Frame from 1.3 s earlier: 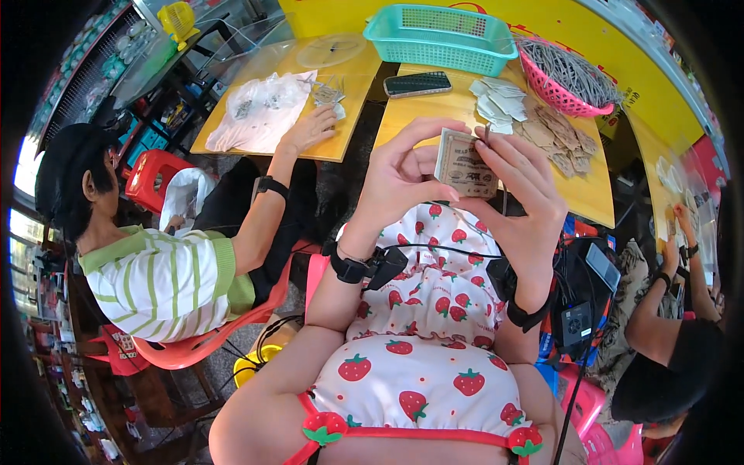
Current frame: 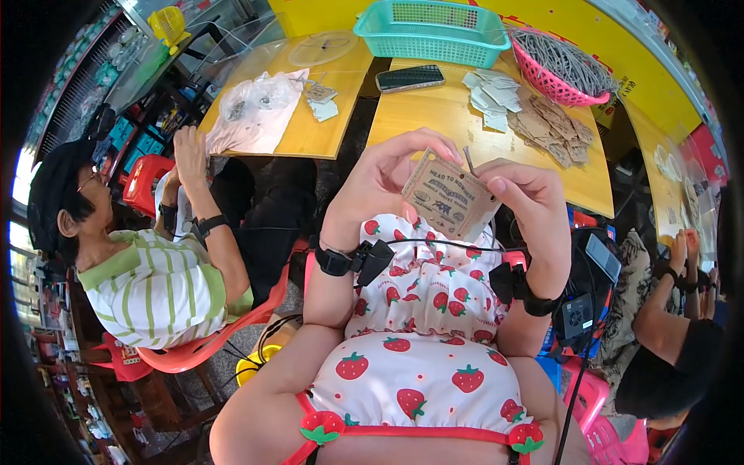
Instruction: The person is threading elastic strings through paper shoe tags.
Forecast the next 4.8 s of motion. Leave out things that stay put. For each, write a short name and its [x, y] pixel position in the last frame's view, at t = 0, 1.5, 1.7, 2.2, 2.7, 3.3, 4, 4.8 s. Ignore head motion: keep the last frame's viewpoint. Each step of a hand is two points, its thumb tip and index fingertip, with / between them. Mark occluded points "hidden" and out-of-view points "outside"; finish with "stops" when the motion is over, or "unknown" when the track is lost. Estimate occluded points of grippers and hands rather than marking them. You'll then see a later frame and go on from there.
stack of brown and grey paper tags: [450, 196] [427, 130] [427, 131] [441, 142] [438, 147] [411, 144] [196, 167] [185, 181]
grey elastic string: [471, 164] [492, 215] [484, 200] [472, 201] [451, 225] [442, 222] [368, 174] [360, 170]
left hand: [420, 233]/[449, 154] [442, 153]/[431, 116] [441, 156]/[429, 117] [451, 162]/[441, 121] [450, 168]/[440, 129] [427, 162]/[413, 123] [210, 162]/[179, 148] [194, 168]/[165, 164]
right hand: [486, 183]/[474, 179] [478, 163]/[473, 150] [475, 165]/[471, 160] [475, 175]/[469, 170] [477, 176]/[464, 166] [466, 188]/[462, 180] [499, 200]/[493, 195] [498, 183]/[493, 181]

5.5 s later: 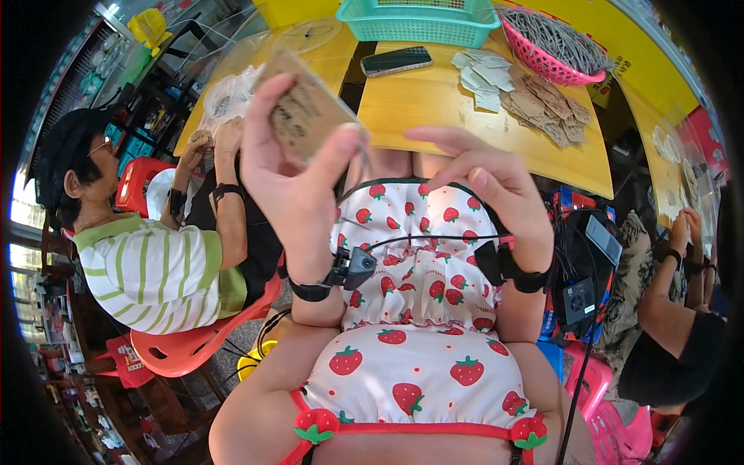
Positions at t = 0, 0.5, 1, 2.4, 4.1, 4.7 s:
stack of brown and grey paper tags: [305, 113] [186, 138] [185, 139] [403, 124] [425, 129] [432, 129]
grey elastic string: [359, 177] [363, 147] [363, 146] [459, 189] [469, 179] [475, 178]
left hand: [354, 126]/[286, 81] [207, 131]/[170, 123] [204, 128]/[169, 122] [427, 159]/[411, 113] [453, 176]/[423, 85] [458, 180]/[418, 69]
right hand: [465, 173]/[434, 182] [517, 131]/[474, 187] [506, 131]/[478, 187] [452, 150]/[450, 139] [473, 133]/[476, 117] [481, 127]/[484, 114]

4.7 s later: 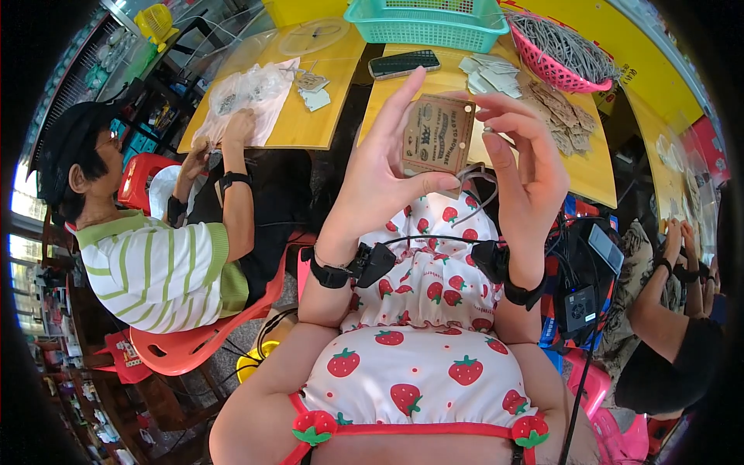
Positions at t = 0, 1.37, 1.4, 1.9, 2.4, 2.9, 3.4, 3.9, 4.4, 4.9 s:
stack of brown and grey paper tags: [438, 136] [429, 136] [429, 136] [431, 136] [430, 134] [437, 131] [441, 138] [428, 152] [413, 157] [405, 125]
grey elastic string: [480, 186] [473, 194] [473, 194] [472, 195] [471, 195] [480, 189] [475, 196] [506, 138] [498, 138] [463, 159]
left hand: [463, 188]/[426, 75] [455, 194]/[411, 81] [456, 195]/[413, 81] [460, 192]/[406, 73] [457, 189]/[410, 75] [462, 189]/[424, 81] [457, 184]/[434, 94] [437, 194]/[437, 114] [425, 205]/[433, 134] [431, 167]/[396, 84]
right hand: [487, 135]/[491, 122] [471, 156]/[476, 141] [469, 157]/[475, 142] [470, 154]/[481, 134] [475, 156]/[476, 131] [477, 153]/[499, 129] [478, 149]/[476, 131] [585, 120]/[574, 109] [626, 144]/[622, 133] [481, 172]/[479, 154]

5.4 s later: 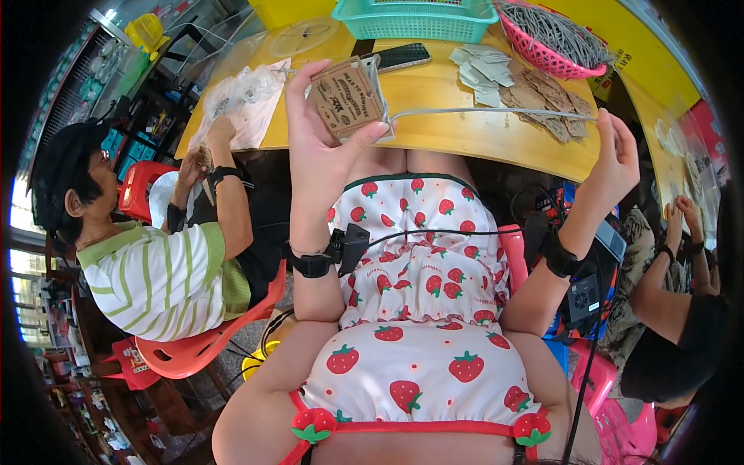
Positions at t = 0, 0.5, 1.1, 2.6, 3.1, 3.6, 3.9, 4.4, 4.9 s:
stack of brown and grey paper tags: [350, 100] [409, 114] [423, 123] [430, 151] [422, 184] [394, 142] [414, 150] [424, 157] [426, 145]
grey elastic string: [482, 110] [488, 163] [489, 146] [455, 193] [529, 164] [463, 146] [462, 171] [478, 177] [489, 176]
left hand: [390, 125]/[326, 62] [438, 151]/[399, 77] [447, 150]/[417, 90] [431, 187]/[432, 135] [417, 218]/[430, 170] [417, 188]/[405, 105] [432, 198]/[427, 114] [436, 213]/[441, 120] [437, 186]/[430, 110]
right hand: [604, 116]/[608, 114] [518, 118]/[527, 100] [457, 128]/[471, 113] [489, 138]/[478, 134] [629, 140]/[621, 131] [518, 130]/[513, 117] [465, 139]/[463, 129] [469, 138]/[467, 124] [476, 131]/[476, 107]

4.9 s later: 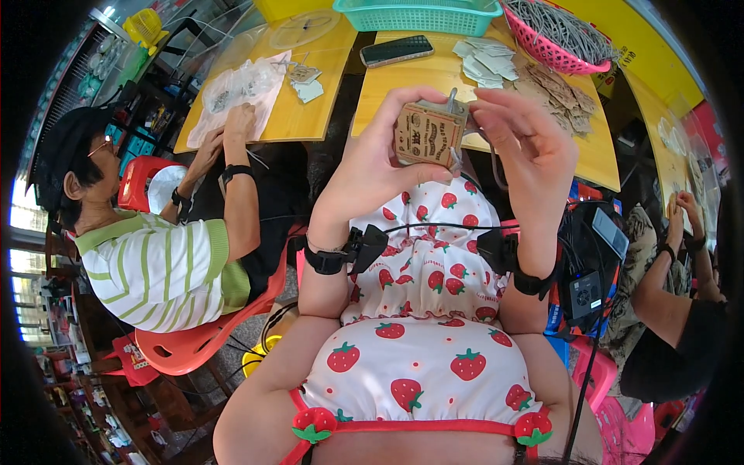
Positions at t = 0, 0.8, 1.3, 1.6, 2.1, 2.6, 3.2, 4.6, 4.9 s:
stack of brown and grey paper tags: [430, 136] [443, 138] [444, 146] [438, 142] [443, 142] [440, 142] [437, 137] [375, 110] [375, 104]
grey elastic string: [494, 169] [498, 160] [485, 170] [491, 167] [489, 166] [491, 170] [476, 141] [471, 98] [446, 89]
left hand: [441, 178]/[434, 100] [452, 174]/[449, 103] [456, 197]/[452, 110] [447, 181]/[441, 105] [449, 176]/[447, 108] [455, 191]/[450, 108] [444, 174]/[442, 103] [399, 135]/[377, 85] [404, 130]/[379, 74]
right hand: [482, 122]/[482, 97] [483, 126]/[481, 110] [488, 130]/[504, 116] [485, 130]/[481, 108] [483, 126]/[479, 113] [484, 124]/[496, 105] [480, 114]/[475, 106] [563, 116]/[562, 105] [578, 109]/[584, 93]

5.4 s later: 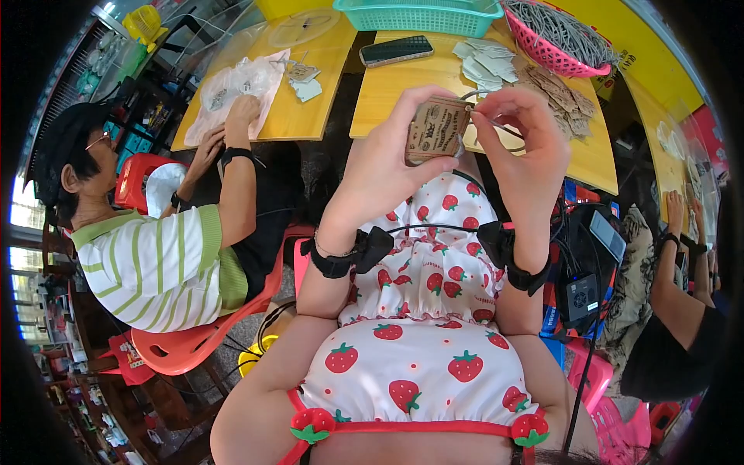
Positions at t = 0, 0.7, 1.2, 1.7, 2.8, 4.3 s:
stack of brown and grey paper tags: [437, 130] [450, 135] [413, 163] [410, 150] [414, 137] [416, 147]
grey elastic string: [500, 127] [486, 158] [513, 139] [473, 137] [472, 168] [480, 171]
left hand: [451, 166]/[443, 100] [452, 160]/[459, 110] [408, 192]/[425, 143] [413, 192]/[424, 117] [430, 176]/[428, 118] [432, 139]/[431, 122]
right hand: [482, 117]/[492, 96] [482, 123]/[479, 121] [620, 126]/[618, 120] [449, 143]/[458, 130] [463, 130]/[464, 121] [463, 130]/[462, 120]

